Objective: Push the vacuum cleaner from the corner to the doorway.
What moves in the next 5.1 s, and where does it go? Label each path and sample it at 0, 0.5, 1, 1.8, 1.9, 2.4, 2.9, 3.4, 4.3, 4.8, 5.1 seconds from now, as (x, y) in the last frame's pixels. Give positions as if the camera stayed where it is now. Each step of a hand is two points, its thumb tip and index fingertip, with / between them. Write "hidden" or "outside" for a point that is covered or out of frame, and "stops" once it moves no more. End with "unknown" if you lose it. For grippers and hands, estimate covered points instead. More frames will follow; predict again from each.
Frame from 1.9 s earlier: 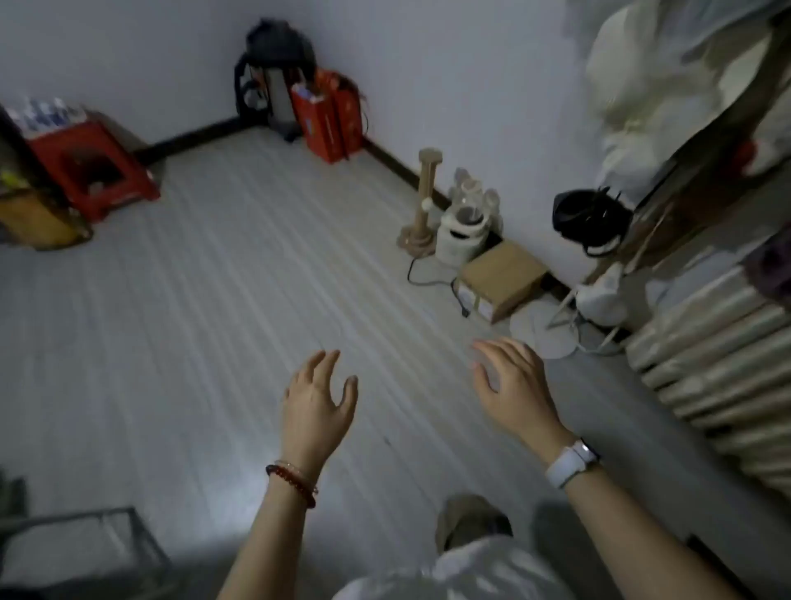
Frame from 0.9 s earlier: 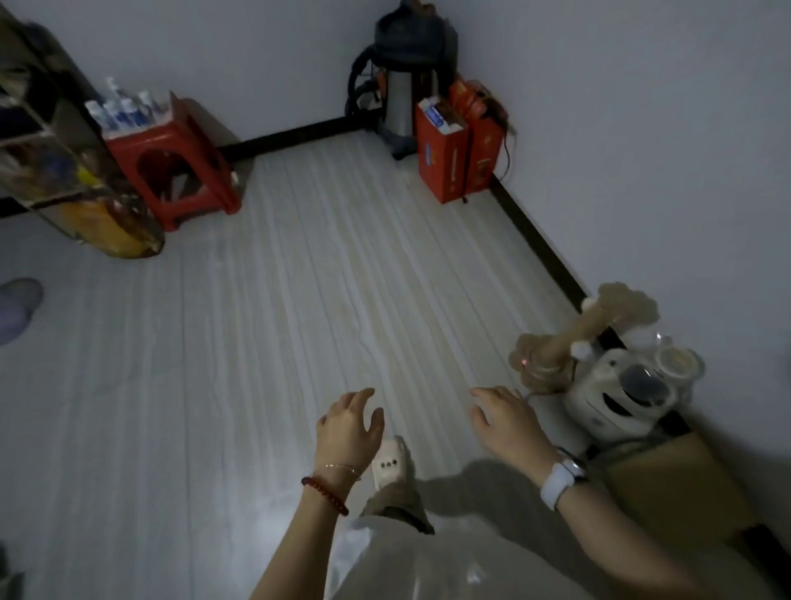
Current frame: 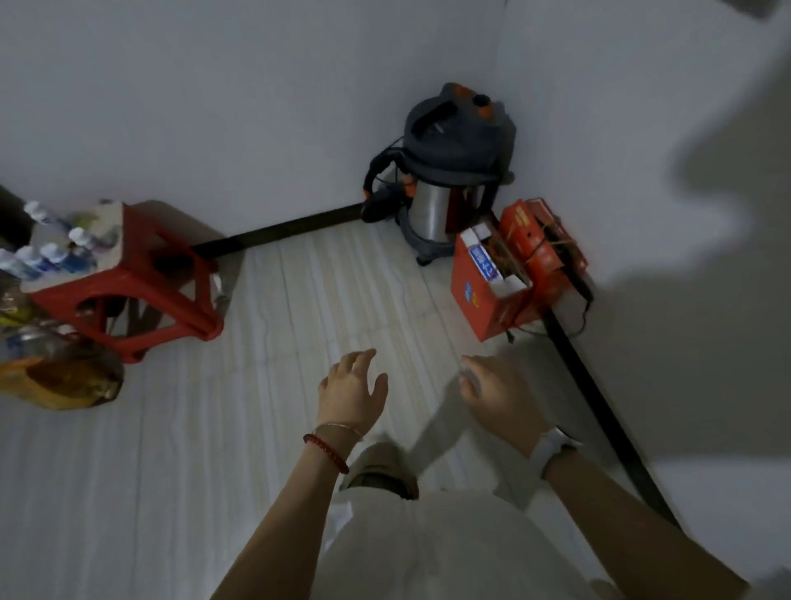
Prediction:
grey canister vacuum cleaner: (450, 167) (450, 167) (450, 167) (454, 171) (454, 173) (407, 201) (384, 247) (345, 303) (309, 407) (333, 478) (345, 552)
left hand: (383, 373)/(371, 346) (338, 158)/(334, 151) (384, 75)/(386, 72) (420, 84)/(429, 79) (423, 89)/(434, 79) (395, 126)/(407, 129) (369, 176)/(384, 174) (326, 230)/(346, 234) (326, 359)/(328, 385) (364, 460)/(364, 495) (385, 565)/outside
right hand: (465, 379)/(466, 361) (400, 167)/(408, 167) (421, 91)/(430, 94) (439, 104)/(448, 118) (437, 106)/(445, 120) (388, 134)/(397, 150) (366, 185)/(378, 201) (319, 243)/(329, 264) (299, 343)/(287, 363) (342, 437)/(320, 470) (361, 535)/(334, 577)

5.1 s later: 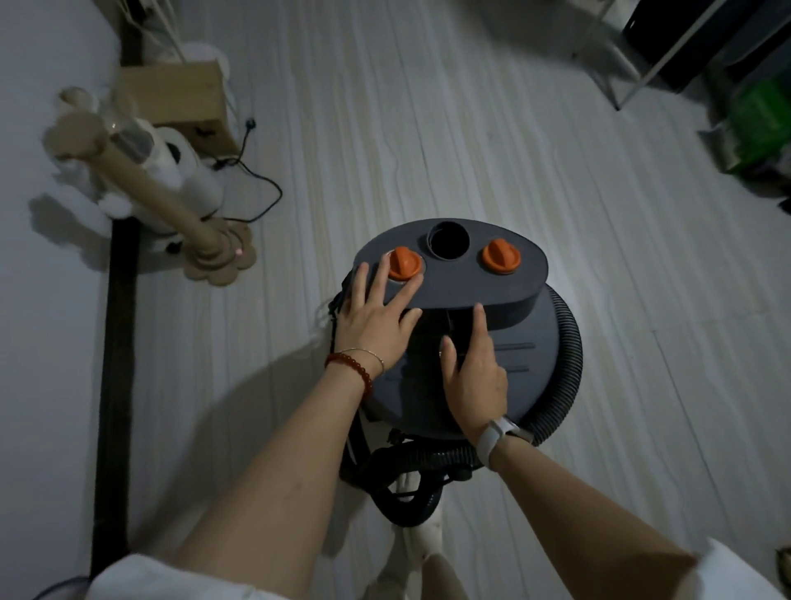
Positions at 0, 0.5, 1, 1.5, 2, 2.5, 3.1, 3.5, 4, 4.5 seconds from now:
grey canister vacuum cleaner: (455, 329) (438, 155) (432, 26) outside outside outside outside outside outside outside
left hand: (415, 305)/(417, 266) (405, 107)/(407, 80) outside outside outside outside outside outside outside outside
right hand: (444, 339)/(479, 300) (427, 126)/(457, 98) outside outside outside outside outside outside outside outside

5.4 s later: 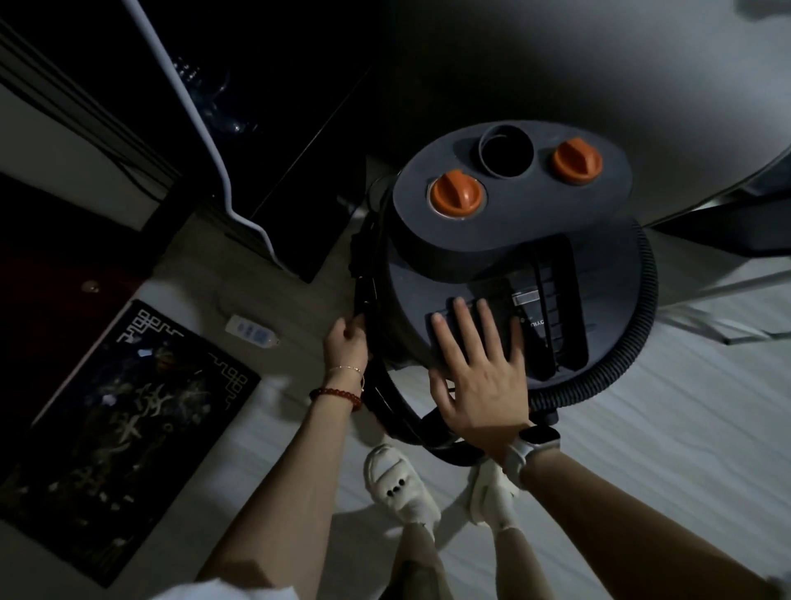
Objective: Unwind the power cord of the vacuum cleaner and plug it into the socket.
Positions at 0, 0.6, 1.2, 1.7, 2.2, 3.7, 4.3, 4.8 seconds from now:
black power cord: (361, 297) (373, 431) (548, 430) (587, 407) (556, 465) (544, 430) (688, 374) (614, 374)
left hand: (355, 322)/(362, 318) (351, 383)/(365, 386) (473, 384)/(484, 380) (540, 389)/(535, 380) (509, 416)/(469, 406) (534, 416)/(509, 415) (675, 391)/(659, 381) (575, 410)/(561, 413)
right hand: (434, 369)/(441, 308) (435, 451)/(416, 404) (653, 462)/(625, 443) (695, 444)/(670, 426) (627, 456)/(598, 420) (581, 435)/(585, 379) (703, 288)/(722, 291) (673, 306)/(673, 310)

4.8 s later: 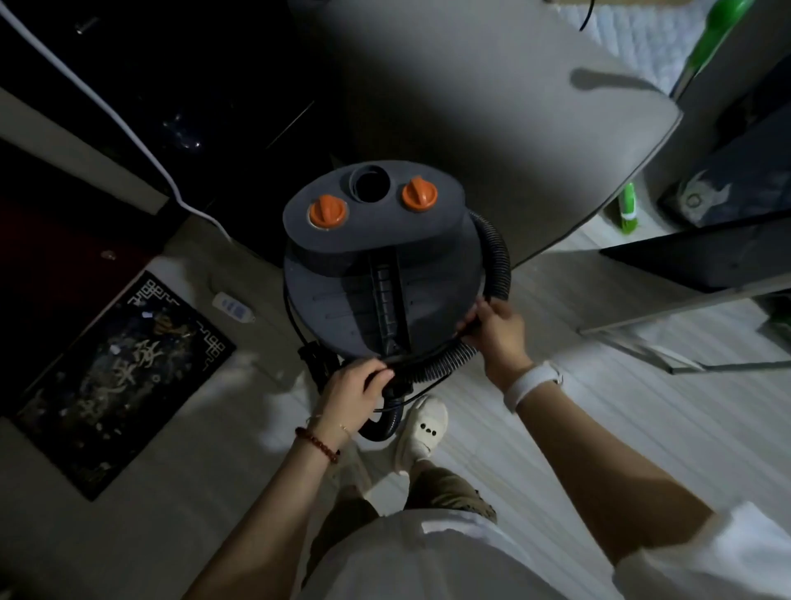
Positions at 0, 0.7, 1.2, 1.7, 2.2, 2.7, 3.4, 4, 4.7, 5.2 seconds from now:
black power cord: (433, 349) (446, 264) (320, 270) (251, 408) (296, 511) (312, 553) (219, 448) (235, 398) (329, 396) (339, 393)
left hand: (387, 367)/(386, 372) (408, 288)/(417, 290) (270, 333)/(274, 326) (165, 483)/(178, 476) outside outside (8, 579)/(31, 562) (61, 385)/(75, 378) (189, 336)/(191, 320) (228, 310)/(227, 290)
right hand: (478, 302)/(471, 303) (508, 224)/(507, 219) (293, 166)/(282, 142) (119, 439)/(108, 401) outside outside (51, 588)/(91, 557) (131, 351)/(133, 357) (228, 318)/(236, 318) (243, 310)/(248, 309)

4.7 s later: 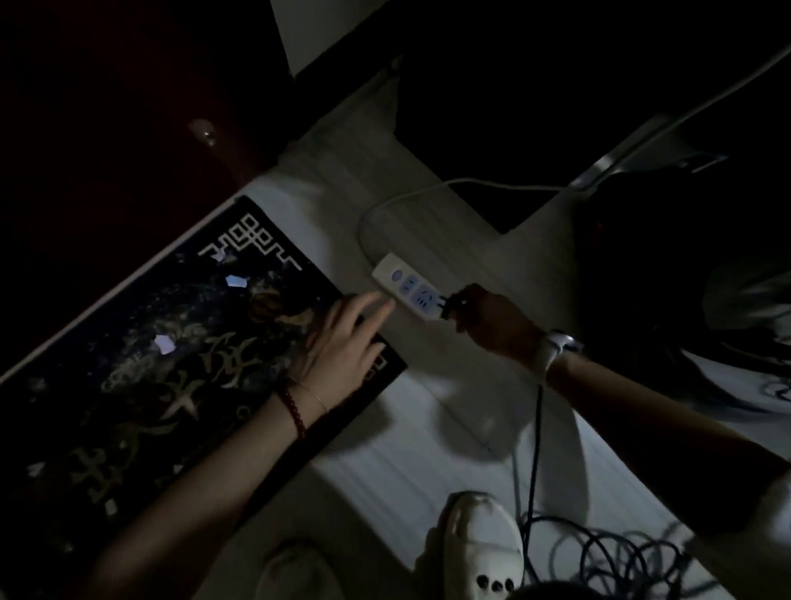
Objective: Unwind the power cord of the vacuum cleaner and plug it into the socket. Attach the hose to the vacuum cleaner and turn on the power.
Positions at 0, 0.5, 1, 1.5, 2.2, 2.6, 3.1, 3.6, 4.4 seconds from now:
black power cord: (536, 464) (538, 456) (534, 464) (527, 470) (527, 485) (630, 584) stops
left hand: (380, 336)/(385, 300) (399, 290)/(400, 251) (401, 291)/(401, 254) (401, 298)/(400, 262) (394, 300)/(402, 255) (464, 404)/(438, 345) unknown
right hand: (451, 304)/(455, 306) (445, 292)/(445, 292) (431, 331)/(436, 314) (427, 306)/(425, 305) (424, 304)/(423, 295) (581, 430)/(586, 348) unknown

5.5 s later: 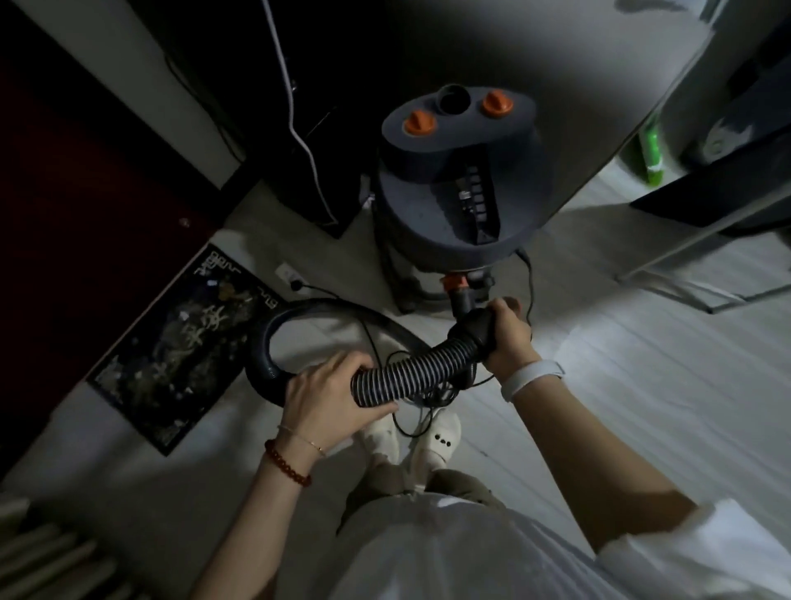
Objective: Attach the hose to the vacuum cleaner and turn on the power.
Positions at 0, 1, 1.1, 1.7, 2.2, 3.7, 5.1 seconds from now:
black ribbed vacuum hose: (402, 377) outside outside outside outside (190, 579) (247, 353)
left hand: (397, 407)/(370, 368) outside outside outside outside outside (253, 235)/(250, 241)
right hand: (490, 299)/(480, 312) (25, 556)/(64, 521) (34, 558)/(54, 542) outside/(214, 569) outside (90, 576)/(97, 574) (329, 251)/(336, 243)

